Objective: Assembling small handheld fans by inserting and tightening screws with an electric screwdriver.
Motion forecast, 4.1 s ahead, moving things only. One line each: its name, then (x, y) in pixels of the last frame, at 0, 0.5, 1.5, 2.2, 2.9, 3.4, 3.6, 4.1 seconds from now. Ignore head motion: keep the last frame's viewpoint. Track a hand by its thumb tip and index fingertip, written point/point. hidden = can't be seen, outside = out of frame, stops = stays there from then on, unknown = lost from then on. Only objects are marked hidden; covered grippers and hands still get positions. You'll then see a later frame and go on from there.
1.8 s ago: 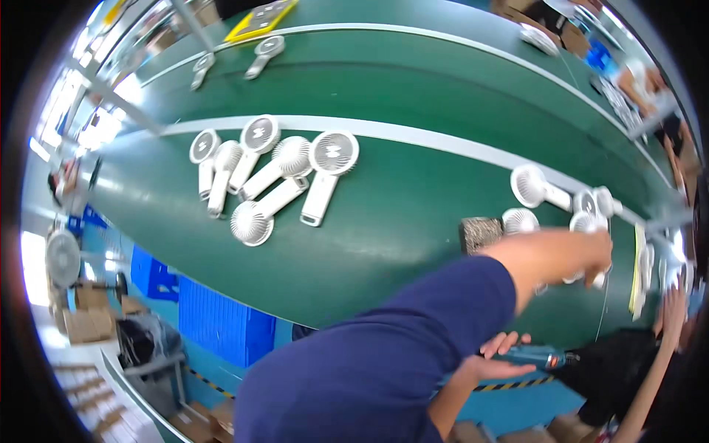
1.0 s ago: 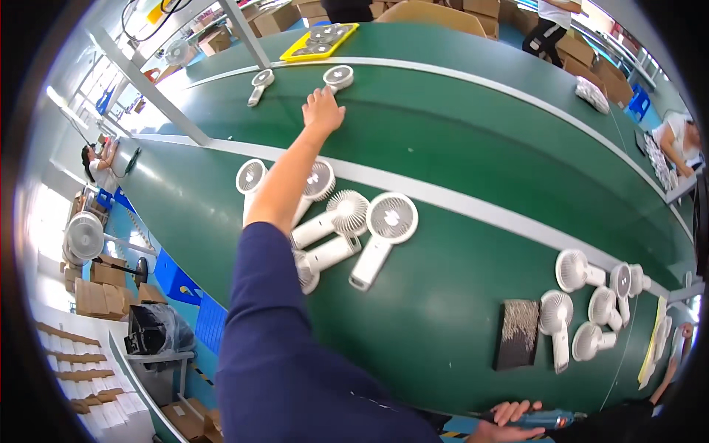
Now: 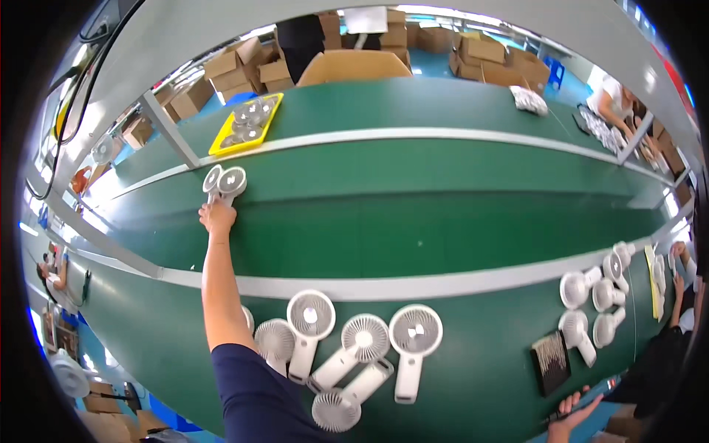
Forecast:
teal electric screwdriver: (587, 399) (589, 386) (584, 375) (599, 377) (575, 406) (571, 408) (593, 357) (593, 356)
white handheld fan: (229, 187) (507, 343) (501, 365) (494, 360) (490, 356) (489, 354) stops
white handheld fan: (212, 185) (460, 344) (495, 366) (456, 351) stops
left hand: (221, 207)/(210, 198) (474, 369)/(483, 357) (481, 409)/(492, 391) (508, 404)/(515, 396) (493, 401)/(496, 395) (497, 398)/(499, 393) (499, 393)/(501, 388) (506, 386)/(508, 378)
right hand: (602, 391)/(588, 381) (604, 383)/(587, 374) (596, 390)/(568, 366) (627, 382)/(607, 354) (573, 435)/(563, 391) (583, 433)/(566, 393) (613, 373)/(593, 334) (610, 375)/(590, 331)

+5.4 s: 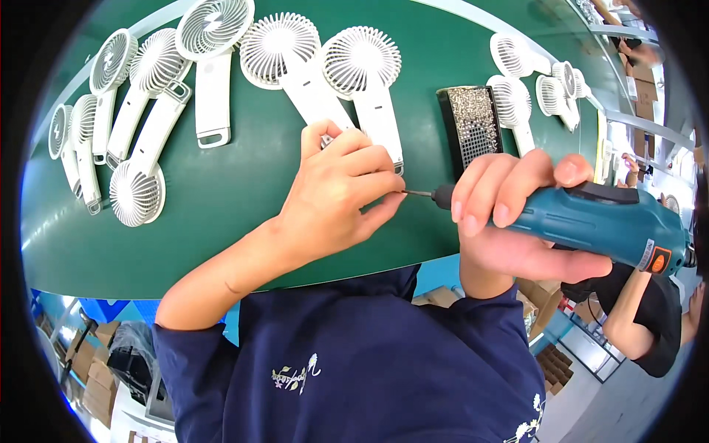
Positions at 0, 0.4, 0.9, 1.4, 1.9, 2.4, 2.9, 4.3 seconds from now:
teal electric screwdriver: (571, 221) (555, 236) (533, 230) (594, 173) (595, 190) (586, 211) (579, 212) (569, 219)
white handheld fan: (298, 78) (298, 78) (298, 78) (298, 78) (332, 124) (327, 126) (318, 124) (317, 121)
left hand: (393, 195)/(391, 191) (383, 184)/(385, 175) (377, 175)/(383, 164) (367, 180)/(403, 143) (411, 201)/(436, 164) (428, 195)/(427, 189) (409, 201)/(407, 192) (390, 182)/(397, 166)
right hand: (604, 289)/(579, 165) (566, 317)/(545, 185) (530, 308)/(493, 173) (615, 219)/(601, 137) (607, 237)/(602, 149) (620, 259)/(614, 163) (614, 264)/(595, 160) (581, 290)/(559, 164)

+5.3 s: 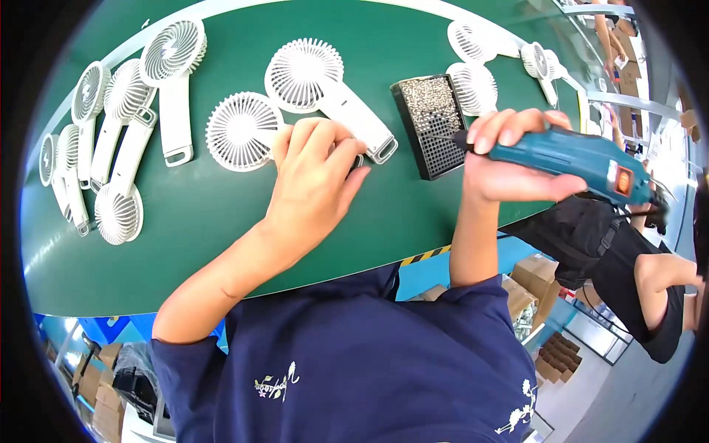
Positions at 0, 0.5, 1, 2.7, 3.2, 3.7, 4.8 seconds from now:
teal electric screwdriver: (559, 158) (568, 189) (563, 178) (543, 201) (517, 215) (487, 232) (499, 236)
white handheld fan: (329, 97) (329, 97) (329, 97) (329, 97) (329, 97) (329, 97) (409, 64)
white handheld fan: (275, 140) (289, 146) (282, 149) (283, 145) (270, 145) (267, 146) (379, 131)
left hand: (354, 171)/(358, 155) (380, 170)/(391, 149) (377, 172)/(385, 155) (370, 213)/(363, 198) (348, 187)/(346, 173) (346, 184)/(341, 174) (374, 152)/(406, 119)
right hand: (583, 214)/(556, 111) (588, 247)/(582, 142) (584, 227)/(565, 123) (588, 264)/(552, 157) (533, 290)/(493, 147) (499, 300)/(433, 164) (510, 252)/(498, 220)

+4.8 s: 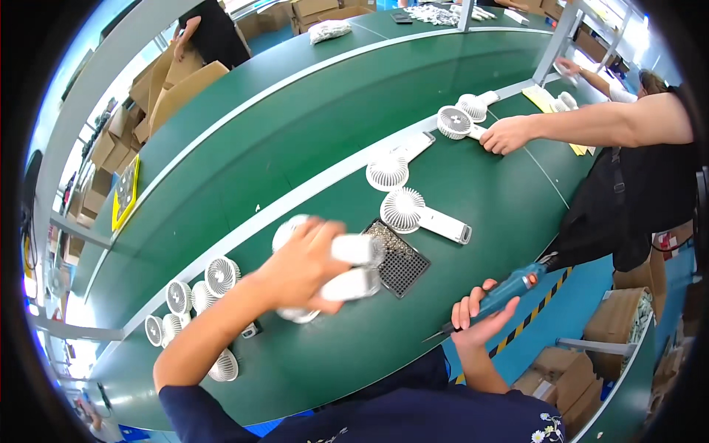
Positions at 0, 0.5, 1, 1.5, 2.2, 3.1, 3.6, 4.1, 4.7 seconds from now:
teal electric screwdriver: (498, 296) (500, 287) (495, 282) (497, 279) (497, 284) (434, 218) (425, 251) (396, 279) (385, 298)
white handheld fan: (325, 243) (471, 151) (456, 154) stops
white handheld fan: (325, 292) (475, 180) (447, 187) stops
white handheld fan: (228, 286) (228, 286) (229, 290) (299, 308) (324, 307) (332, 313) (315, 321) stops
white handheld fan: (220, 360) (220, 360) (220, 360) (220, 360) (244, 358) (291, 306) (284, 304) stops
left hand: (341, 301)/(350, 271) (486, 194)/(488, 168) (258, 304)/(230, 290) (271, 316)/(271, 303) (250, 346)/(222, 329) (335, 342)/(333, 339) (355, 311)/(352, 285) (360, 318)/(356, 310) (355, 314)/(353, 300)
right hand: (522, 299)/(487, 284) (520, 281)/(490, 269) (515, 269)/(482, 266) (519, 267)/(486, 262) (523, 273)/(486, 266) (471, 243)/(404, 195) (489, 262)/(405, 210) (449, 312)/(364, 264) (418, 336)/(350, 283)

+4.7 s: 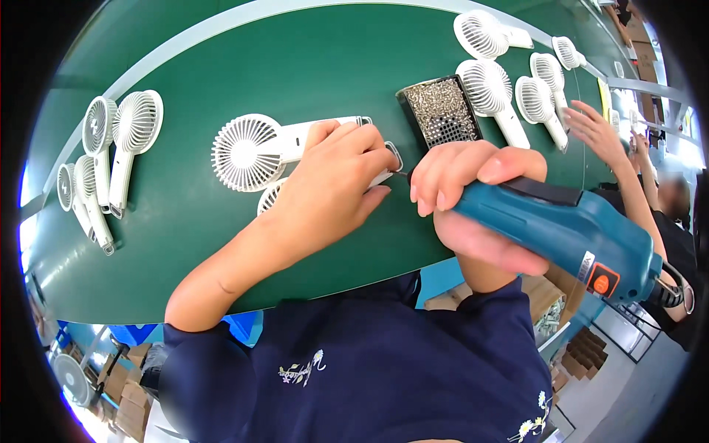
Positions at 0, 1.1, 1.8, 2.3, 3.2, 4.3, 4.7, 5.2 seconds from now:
teal electric screwdriver: (543, 227) (595, 179) (585, 197) (563, 168) (575, 186) (600, 192) (578, 153) (591, 180)
white handheld fan: (316, 187) (324, 185) (337, 220) stops
white handheld fan: (282, 145) (282, 145) (282, 145) (282, 145) (282, 145) (282, 145) (322, 145) (320, 153)
left hand: (381, 189)/(391, 170) (395, 175)/(410, 148) (398, 190)/(393, 180) (399, 200)/(395, 186) (393, 199)/(397, 180) (354, 158)/(364, 114) (346, 155)/(360, 121) (404, 168)/(410, 145)
right hand: (543, 293)/(495, 168) (632, 235)/(608, 115) (631, 251)/(608, 141) (619, 205)/(586, 124) (623, 239)/(599, 138) (619, 250)/(611, 133) (595, 202)/(555, 99) (621, 233)/(601, 127)

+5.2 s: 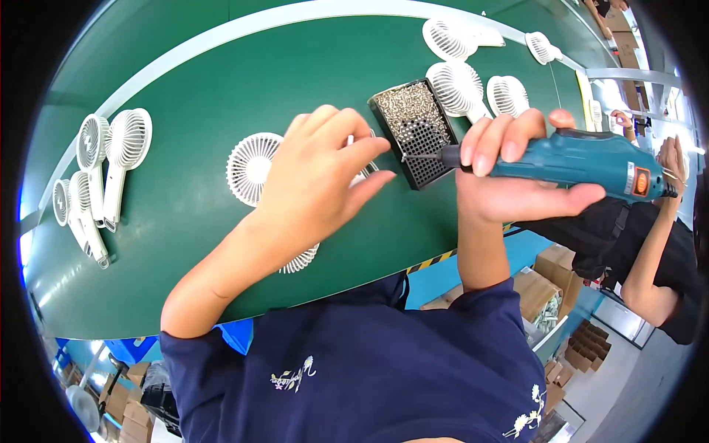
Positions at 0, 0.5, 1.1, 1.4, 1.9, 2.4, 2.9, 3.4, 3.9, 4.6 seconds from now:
teal electric screwdriver: (559, 162) (558, 167) (517, 155) (513, 163) (518, 150) (543, 172) (539, 154) (501, 103) (576, 185) (513, 246)
white handheld fan: (309, 230) (309, 230) (309, 230) (309, 230) (309, 230) (309, 230) (309, 230) (309, 230) (324, 214) (521, 122)
white handheld fan: (292, 162) (295, 164) (293, 158) (290, 157) (289, 157) (285, 159) (288, 156) (288, 157) (300, 152) (532, 83)
left hand: (376, 172)/(379, 149) (379, 178)/(379, 172) (364, 169)/(364, 155) (356, 163)/(361, 153) (354, 159)/(361, 151) (364, 164)/(367, 149) (363, 164)/(360, 151) (354, 161)/(358, 134) (343, 221)/(331, 162) (530, 131)/(531, 95)
right hand: (600, 211)/(563, 108) (601, 222)/(545, 102) (527, 237)/(448, 99) (520, 243)/(439, 110) (548, 216)/(481, 96) (587, 241)/(536, 102) (570, 228)/(487, 79) (525, 158)/(415, 50) (596, 245)/(581, 124) (532, 251)/(515, 221)

